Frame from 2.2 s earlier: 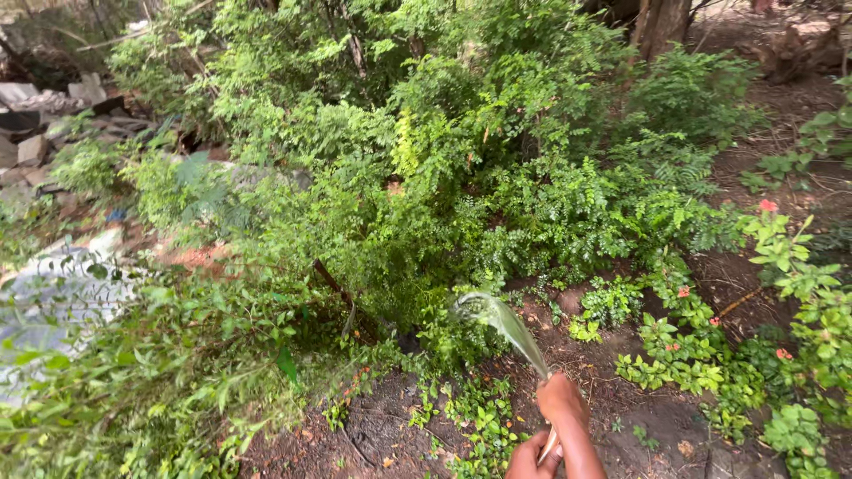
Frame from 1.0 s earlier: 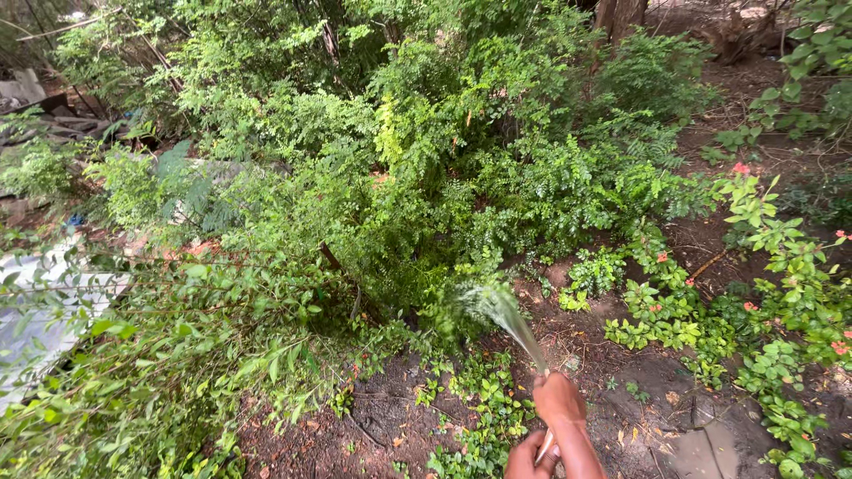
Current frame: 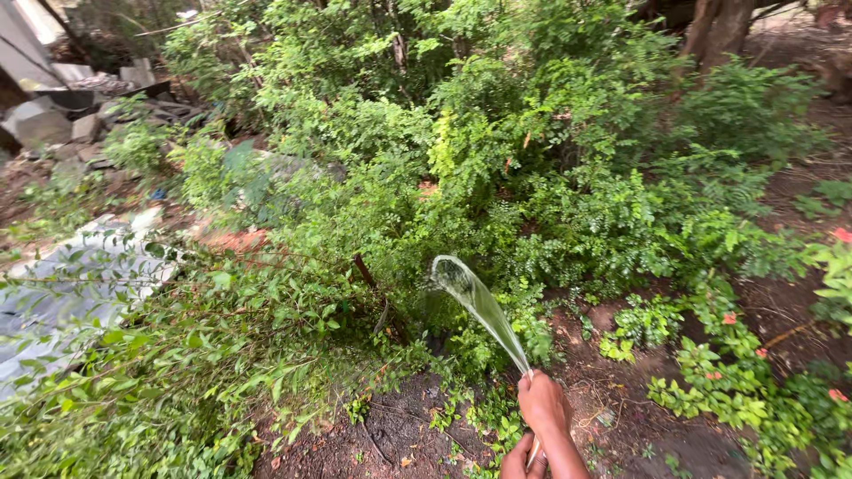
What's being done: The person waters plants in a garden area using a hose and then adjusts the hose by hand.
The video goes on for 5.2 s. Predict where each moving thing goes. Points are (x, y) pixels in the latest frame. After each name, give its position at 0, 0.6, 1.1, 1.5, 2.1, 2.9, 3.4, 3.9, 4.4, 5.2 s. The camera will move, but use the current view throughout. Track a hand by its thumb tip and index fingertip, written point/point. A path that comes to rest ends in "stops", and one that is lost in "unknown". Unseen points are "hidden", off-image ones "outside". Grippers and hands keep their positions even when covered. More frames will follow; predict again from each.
orange striped garden hose: (534, 448) (537, 422) (520, 435) (493, 451) (467, 470) (444, 450) (447, 452) (445, 433) (420, 409) (433, 405)
left hand: (550, 447)/(543, 432) (552, 421)/(544, 406) (532, 438)/(523, 424) (514, 449)/(511, 434) (471, 477)/(467, 464) (449, 462)/(446, 454) (452, 462)/(448, 461) (445, 449)/(445, 446) (421, 422)/(416, 417) (433, 426)/(430, 412)
right hand: (526, 379)/(529, 385) (525, 364)/(527, 371) (508, 379)/(510, 387) (486, 398)/(488, 406) (460, 427)/(456, 434) (440, 419)/(435, 423) (440, 416)/(436, 422) (440, 410)/(439, 413) (426, 418)/(425, 407) (434, 417)/(433, 404)

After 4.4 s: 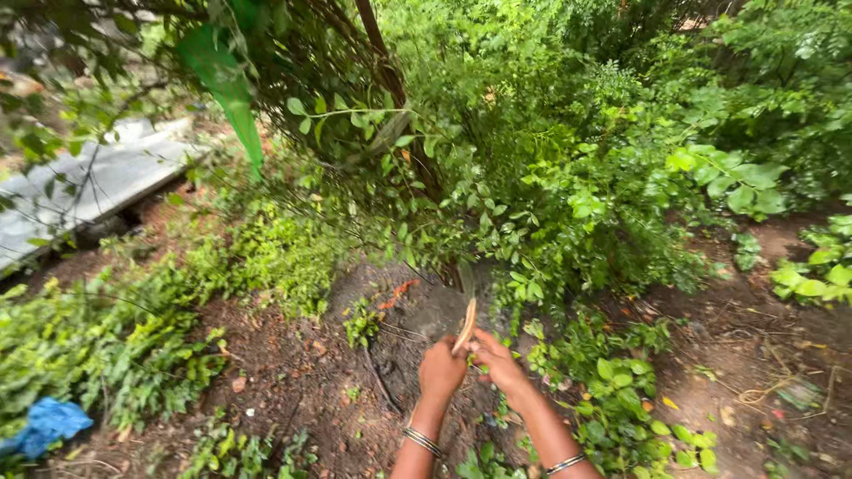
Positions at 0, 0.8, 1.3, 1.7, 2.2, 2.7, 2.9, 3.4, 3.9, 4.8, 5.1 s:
orange striped garden hose: (466, 329) (490, 328) (511, 336) (510, 329) (515, 328) (516, 329) (516, 328) (516, 325) stops
left hand: (467, 347)/(459, 340) (487, 359)/(484, 337) (512, 368)/(508, 346) (502, 364)/(501, 335) (507, 373)/(504, 341) (509, 374)/(504, 342) (511, 374)/(506, 343) (519, 369)/(508, 342) stops
right hand: (476, 345)/(475, 332) (489, 348)/(490, 331) (510, 343)/(512, 333) (508, 341)/(505, 330) (512, 344)/(506, 342) (513, 347)/(506, 344) (514, 346)/(507, 343) (514, 345)/(508, 339) (516, 343)/(512, 333) (516, 341)/(514, 327) (515, 341)/(514, 327)

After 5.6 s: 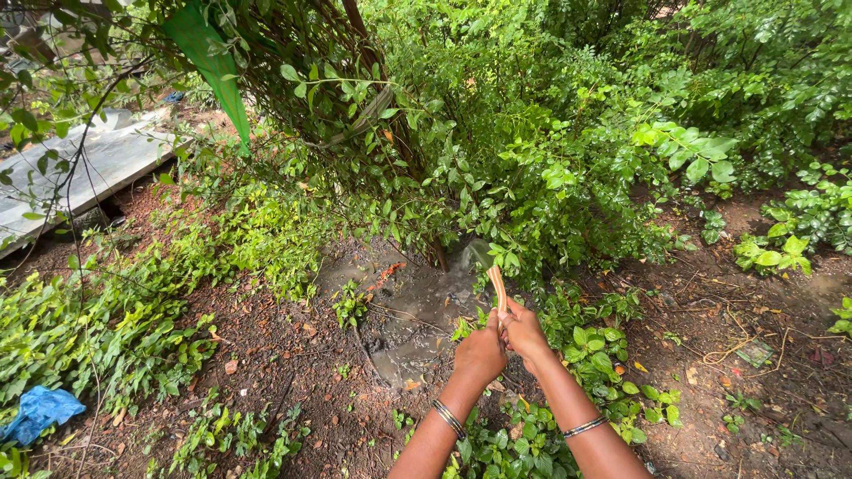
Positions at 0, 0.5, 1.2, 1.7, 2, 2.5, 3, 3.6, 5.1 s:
orange striped garden hose: (501, 293) (499, 297) (490, 304) (484, 305) (478, 318) (475, 313) (478, 301) (485, 286) (484, 291)
left hand: (502, 336)/(492, 308) (502, 339)/(491, 312) (491, 343)/(482, 314) (484, 345)/(479, 314) (477, 354)/(470, 328) (471, 347)/(464, 321) (469, 351)/(462, 331) (484, 328)/(469, 303) (481, 341)/(472, 323)
right hand: (500, 314)/(504, 297) (500, 317)/(498, 302) (491, 320)/(494, 303) (484, 319)/(489, 301) (477, 333)/(483, 310) (473, 344)/(482, 316) (476, 329)/(479, 317) (459, 378)/(465, 358) (476, 354)/(476, 340)

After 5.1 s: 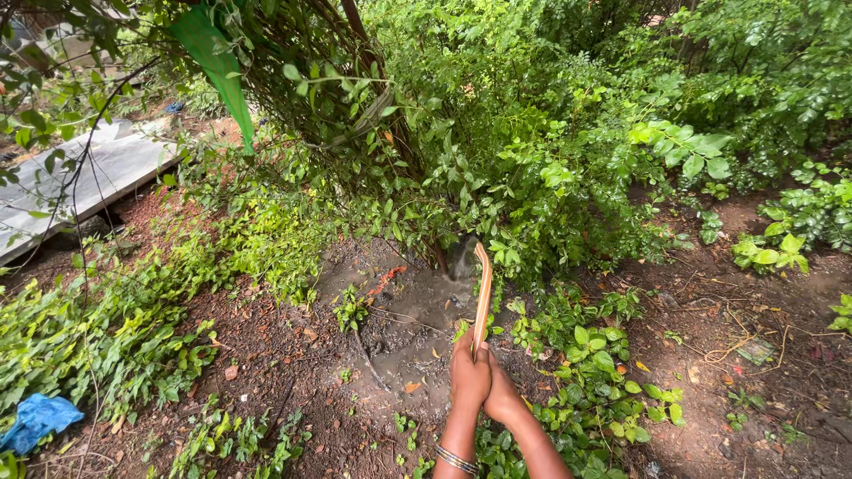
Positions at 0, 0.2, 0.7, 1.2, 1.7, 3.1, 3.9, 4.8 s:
orange striped garden hose: (483, 295) (482, 293) (481, 296) (469, 292) (463, 302) (454, 290) (457, 300) (457, 298)
left hand: (481, 345)/(472, 328) (482, 343)/(472, 325) (474, 336)/(468, 325) (468, 322)/(459, 310) (459, 324)/(451, 312) (454, 327)/(444, 309) (454, 334)/(446, 315) (453, 335)/(444, 316)
right hand: (476, 358)/(476, 345) (473, 359)/(475, 340) (466, 395)/(475, 343) (485, 335)/(473, 297) (463, 343)/(469, 300) (468, 357)/(456, 313) (466, 366)/(455, 321) (465, 369)/(455, 322)

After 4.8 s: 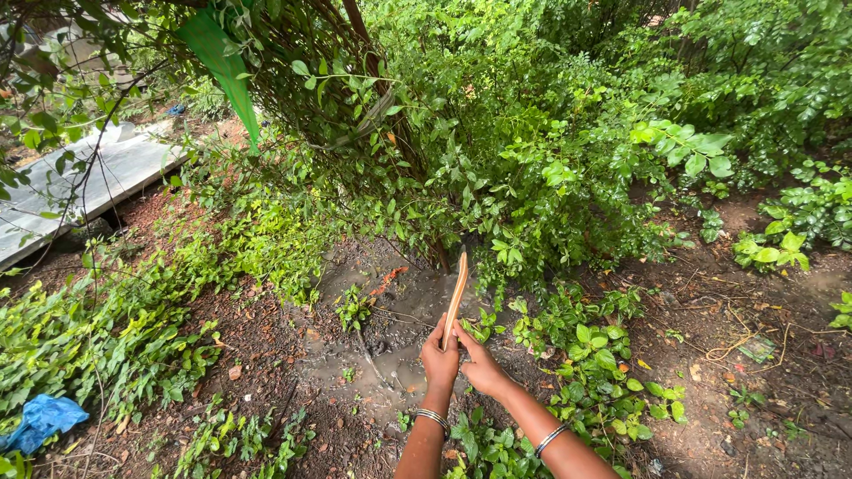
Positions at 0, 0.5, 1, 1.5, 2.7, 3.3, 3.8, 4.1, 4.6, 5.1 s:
orange striped garden hose: (457, 295) (460, 289) (474, 287) (521, 290) (574, 280) (565, 281) (564, 278) (566, 284) (561, 282) (552, 288)
left hand: (453, 332)/(444, 314) (457, 328)/(450, 311) (474, 325)/(463, 307) (515, 339)/(506, 308) (543, 362)/(533, 349) (539, 357)/(529, 346) stops
right hand: (466, 367)/(455, 320) (470, 360)/(460, 314) (479, 342)/(474, 306) (512, 310)/(508, 302) (569, 290)/(568, 277) (560, 290)/(558, 276) (558, 292)/(557, 276) (559, 296)/(557, 285) (555, 297)/(555, 284) (545, 304)/(546, 291)

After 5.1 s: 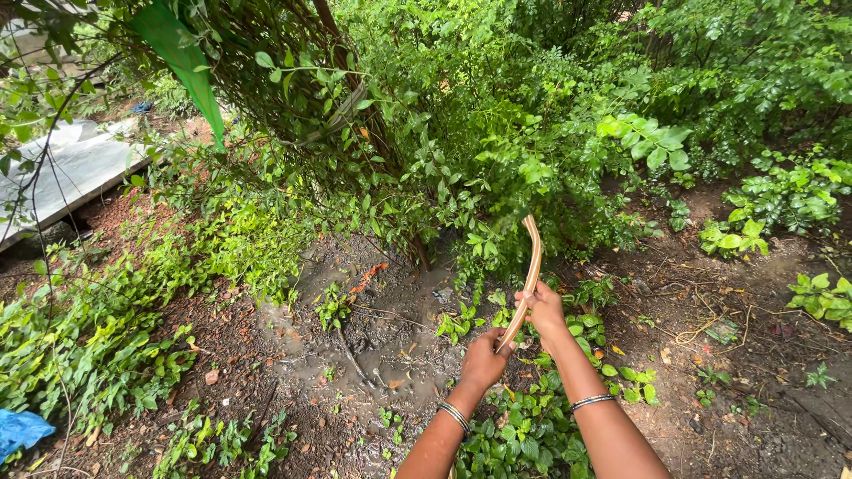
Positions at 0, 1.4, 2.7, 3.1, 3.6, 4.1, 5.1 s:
orange striped garden hose: (532, 277) (540, 278) (527, 282) (524, 288) (527, 290) (516, 293) (486, 295)
left hand: (514, 346)/(505, 332) (527, 350)/(518, 340) (534, 353)/(520, 346) (534, 358)/(522, 350) (533, 361)/(522, 352) (510, 355)/(504, 347) (494, 359)/(480, 355)
right hand: (526, 292)/(527, 279) (534, 290)/(535, 282) (522, 290)/(520, 287) (520, 294)/(517, 292) (517, 302)/(521, 299) (504, 318)/(527, 295) (478, 322)/(494, 286)

